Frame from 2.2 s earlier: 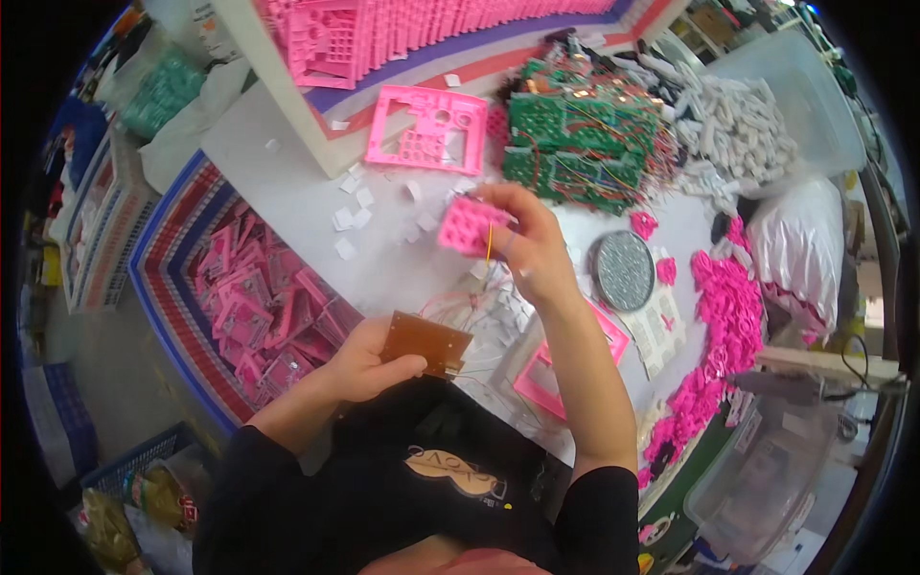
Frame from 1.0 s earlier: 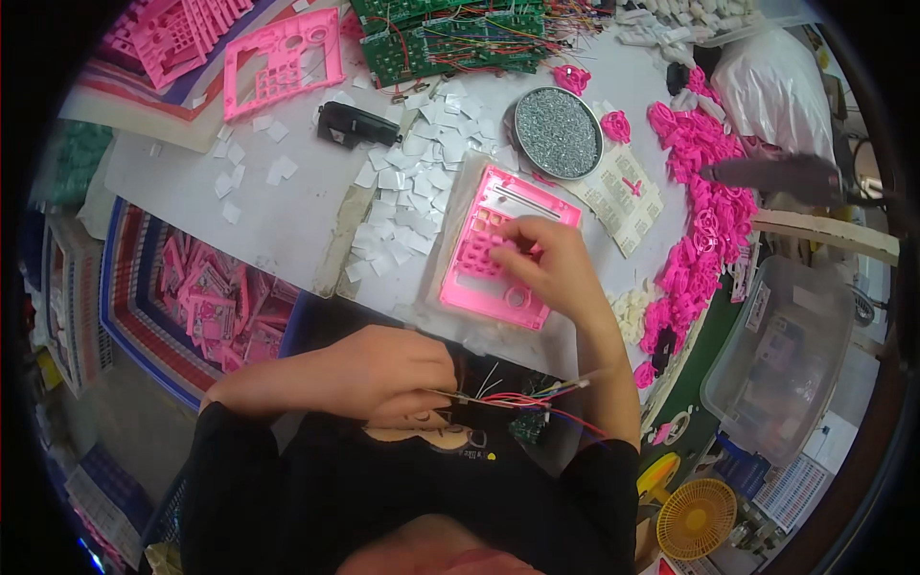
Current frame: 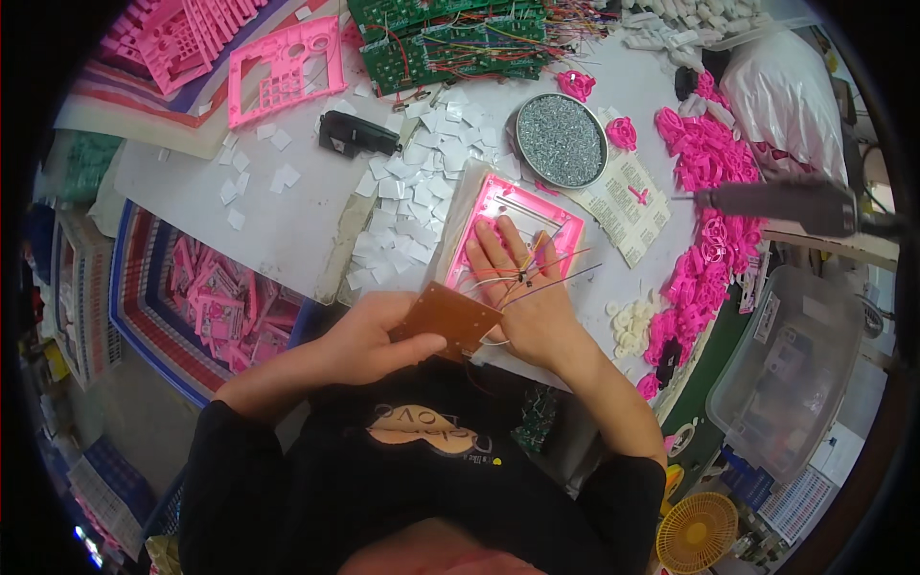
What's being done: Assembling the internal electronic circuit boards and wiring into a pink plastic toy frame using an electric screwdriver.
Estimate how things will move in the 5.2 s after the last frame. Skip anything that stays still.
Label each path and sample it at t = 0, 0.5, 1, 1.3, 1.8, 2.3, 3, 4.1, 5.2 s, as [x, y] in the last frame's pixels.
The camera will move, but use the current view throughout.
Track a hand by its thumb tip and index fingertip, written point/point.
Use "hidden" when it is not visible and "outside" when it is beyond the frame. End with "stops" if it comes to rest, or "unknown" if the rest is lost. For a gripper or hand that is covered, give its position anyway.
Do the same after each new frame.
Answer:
brown circuit board with wires: [451, 319] [450, 306] [491, 304] [503, 269] [507, 251] [502, 248] stops
gray electric screwdriver: [783, 204] [783, 204] [783, 204] [783, 204] [783, 204] [783, 204] [783, 204] [730, 266] [662, 254]
left hand: [436, 344]/[449, 329] [436, 325]/[452, 322] [458, 335]/[478, 326] [454, 342]/[474, 315] [427, 374]/[451, 319] [460, 299]/[473, 265] [469, 262]/[481, 238] [505, 261]/[512, 248] [480, 282]/[474, 277]
right hand: [477, 315]/[477, 242] [533, 299]/[526, 250] [513, 304]/[500, 270] [519, 265]/[509, 234] [522, 247]/[514, 218] [517, 243]/[536, 194] [498, 296]/[498, 252] [647, 238]/[675, 175] [549, 229]/[589, 193]

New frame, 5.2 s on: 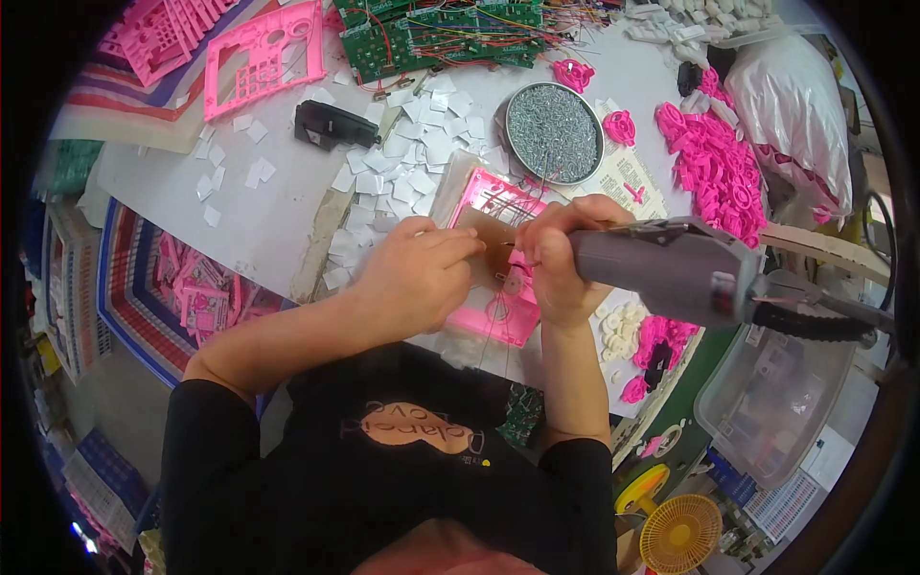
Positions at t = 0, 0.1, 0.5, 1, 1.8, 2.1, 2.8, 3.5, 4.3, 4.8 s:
gray electric screwdriver: [658, 264] [642, 264] [695, 308] [701, 294] [607, 310] [597, 317] [641, 241] [693, 210] [780, 234] [820, 249]
left hand: [462, 282]/[455, 277] [462, 281]/[455, 276] [475, 273]/[480, 259] [515, 209]/[521, 193] [499, 192]/[486, 186] [450, 276]/[452, 267] [448, 325]/[435, 311] [417, 278]/[427, 265] [446, 301]/[449, 295] [438, 298]/[442, 292]
right hand: [535, 231]/[581, 193] [522, 230]/[562, 196] [576, 292]/[631, 204] [626, 310]/[667, 180] [487, 285]/[518, 254] [479, 301]/[510, 259] [508, 213]/[536, 181] [540, 186]/[584, 136] [602, 468]/[624, 472] [602, 470]/[626, 476]

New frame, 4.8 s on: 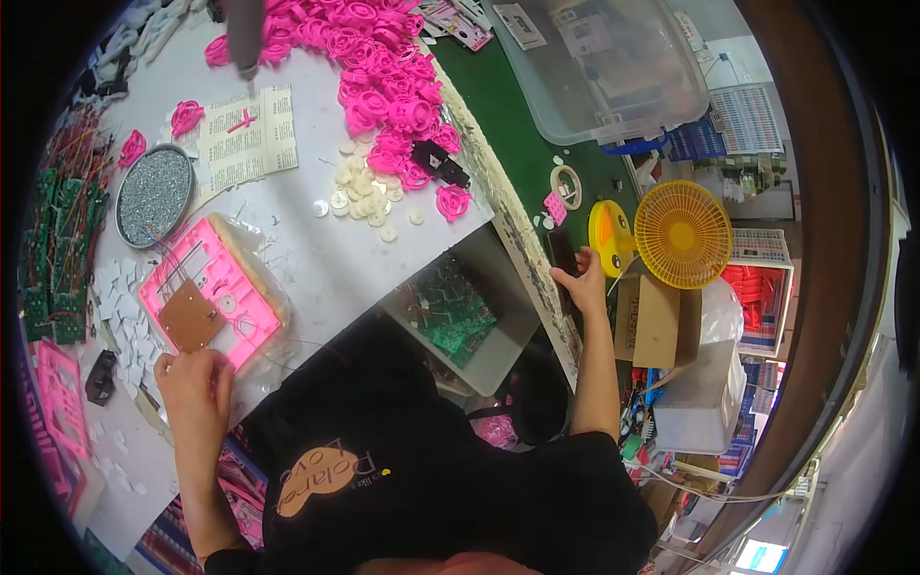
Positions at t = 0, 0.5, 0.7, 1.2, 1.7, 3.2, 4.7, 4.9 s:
left hand: [224, 370]/[218, 365] [211, 374]/[204, 365] [205, 375]/[198, 370] [203, 367]/[196, 360] [208, 357]/[195, 351] [205, 354]/[201, 349] [171, 341]/[165, 345] [172, 328]/[174, 329]
right hand: [553, 273]/[582, 251] [552, 280]/[582, 249] [553, 280]/[580, 251] [411, 221]/[405, 192] [211, 337]/[199, 334] [218, 351]/[208, 346] [241, 357]/[208, 350] [245, 364]/[212, 357]

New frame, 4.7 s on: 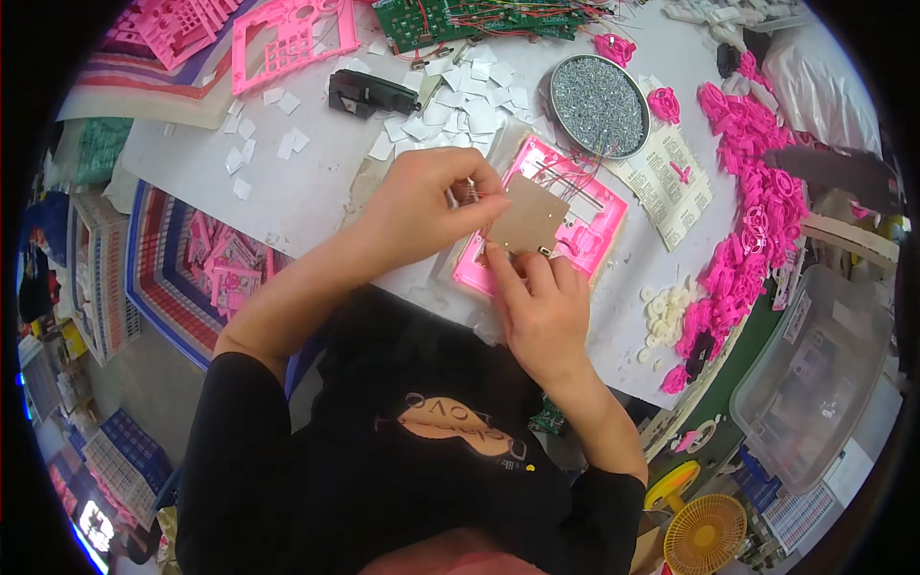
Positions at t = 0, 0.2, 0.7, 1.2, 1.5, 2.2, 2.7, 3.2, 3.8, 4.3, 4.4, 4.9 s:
left hand: [497, 205]/[486, 197] [517, 206]/[510, 204] [506, 261]/[509, 250] [541, 280]/[547, 271] [553, 291]/[568, 270] [511, 324]/[549, 313] [517, 321]/[552, 312] [555, 174]/[548, 164] [563, 191]/[568, 177] [564, 197]/[563, 191] [565, 189]/[564, 183] [558, 210]/[561, 204]
right hand: [504, 288]/[498, 250] [501, 297]/[493, 258] [505, 300]/[507, 265] [564, 306]/[562, 288] [537, 336]/[544, 328] [570, 322]/[571, 309] [568, 182]/[581, 188] [552, 211]/[555, 197] [586, 209]/[592, 203] [566, 243]/[574, 240] [575, 227]/[584, 229] [565, 247]/[575, 251]

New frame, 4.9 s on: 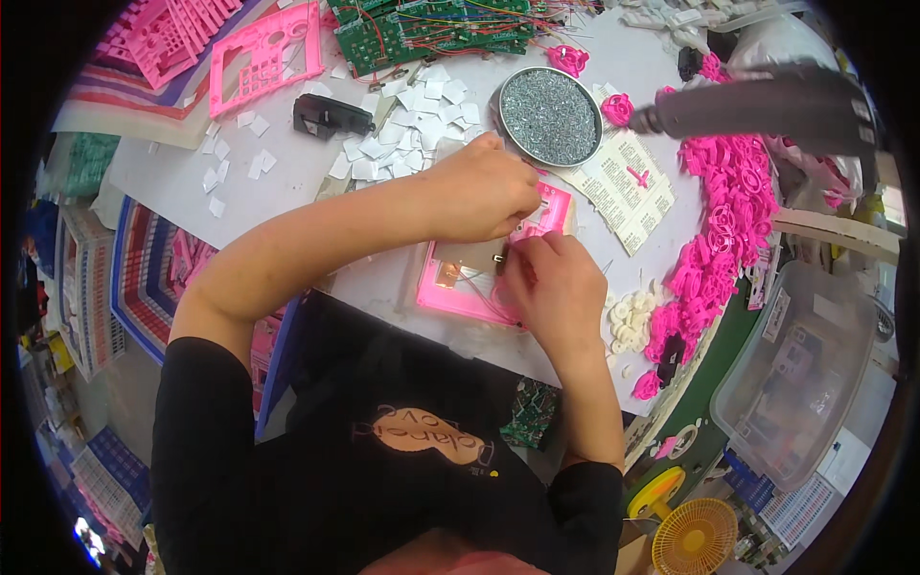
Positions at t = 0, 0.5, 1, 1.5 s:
right hand: [516, 255]/[526, 258] [537, 252]/[539, 242] [528, 233]/[535, 226] [527, 254]/[523, 234]

